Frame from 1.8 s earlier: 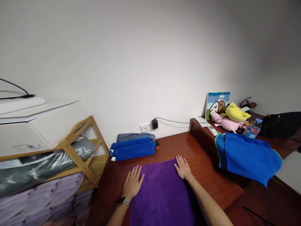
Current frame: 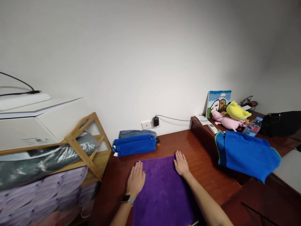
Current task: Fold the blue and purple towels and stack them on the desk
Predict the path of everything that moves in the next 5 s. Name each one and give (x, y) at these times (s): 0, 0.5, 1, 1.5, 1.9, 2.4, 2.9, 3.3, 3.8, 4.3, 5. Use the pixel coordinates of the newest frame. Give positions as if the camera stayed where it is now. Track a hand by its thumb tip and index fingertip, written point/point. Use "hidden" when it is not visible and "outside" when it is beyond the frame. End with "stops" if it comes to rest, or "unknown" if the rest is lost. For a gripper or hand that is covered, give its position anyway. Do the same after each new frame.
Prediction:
left hand: (144, 172)/(143, 163) (145, 181)/(143, 172) (155, 191)/(154, 179) (159, 205)/(159, 190) (150, 209)/(150, 193) (153, 214)/(151, 198) (153, 219)/(153, 201) (158, 208)/(157, 192) (144, 215)/(144, 200) (157, 190)/(155, 179) (159, 183)/(159, 173)
right hand: (173, 161)/(174, 153) (171, 167)/(171, 160) (167, 183)/(166, 173) (169, 193)/(169, 180) (182, 188)/(183, 176) (186, 194)/(188, 181) (175, 201)/(175, 186) (172, 199)/(172, 185) (185, 192)/(187, 181) (164, 181)/(164, 171) (164, 175)/(165, 166)

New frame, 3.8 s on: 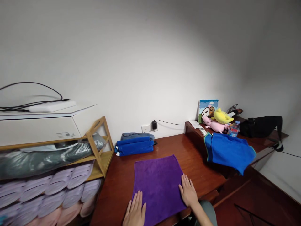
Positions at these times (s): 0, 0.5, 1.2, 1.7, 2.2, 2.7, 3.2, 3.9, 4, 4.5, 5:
purple towel: (159, 188) (159, 188) (159, 188) (159, 188) (159, 188) (159, 187) (177, 174) (228, 152) (223, 152) (229, 154) (229, 154)
left hand: (142, 206)/(142, 194) (154, 184)/(153, 175) (156, 178)/(155, 170) (139, 184)/(136, 177) (144, 176)/(142, 170) (141, 170)/(139, 167) (158, 155)/(158, 152) (201, 134)/(202, 131) (190, 148)/(191, 146) (123, 181)/(124, 175) (122, 183)/(123, 176)
right hand: (178, 186)/(180, 176) (160, 176)/(160, 168) (160, 171)/(161, 164) (174, 168)/(176, 162) (169, 165)/(170, 159) (172, 157)/(173, 161) (200, 151)/(198, 153) (249, 136)/(251, 135) (240, 143)/(240, 140) (165, 171)/(162, 173) (146, 153)/(143, 152)

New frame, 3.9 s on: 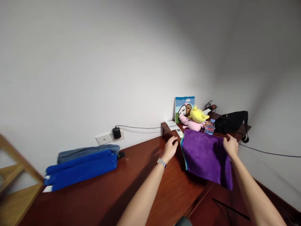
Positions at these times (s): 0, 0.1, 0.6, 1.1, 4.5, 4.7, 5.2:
long blue towel: (84, 173) (84, 173) (84, 173) (81, 180) outside outside outside
left hand: (176, 141)/(178, 138) (163, 162)/(165, 159) outside outside outside outside outside
right hand: (225, 137)/(226, 135) (217, 146)/(216, 143) (127, 204)/(123, 207) (102, 177)/(99, 176) (161, 204)/(161, 198) (162, 192)/(161, 191) (175, 163)/(174, 161)

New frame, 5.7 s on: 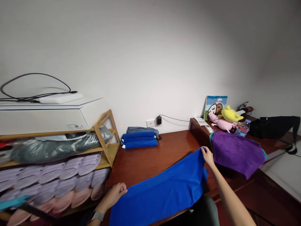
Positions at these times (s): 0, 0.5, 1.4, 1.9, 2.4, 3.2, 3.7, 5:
long blue towel: (162, 191) (160, 185) (160, 181) stops
right hand: (202, 148)/(201, 148) (196, 146)/(195, 146) (199, 165)/(198, 161) (199, 175)/(199, 168) (145, 169)/(144, 163) (191, 156)/(193, 151) stops

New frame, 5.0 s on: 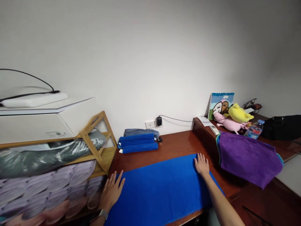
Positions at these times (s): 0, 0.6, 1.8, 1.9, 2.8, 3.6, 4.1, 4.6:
left hand: (123, 181)/(121, 172) (125, 188)/(123, 178) (113, 220)/(118, 206) (112, 218)/(114, 203) (112, 218)/(116, 201) (120, 190)/(116, 179) (122, 188)/(117, 179) (123, 186)/(120, 176)
right hand: (195, 159)/(198, 154) (180, 162)/(181, 155) (201, 175)/(202, 167) (204, 175)/(205, 167) (208, 188)/(208, 177) (175, 166)/(176, 159) (197, 162)/(198, 156) (145, 177)/(147, 167)

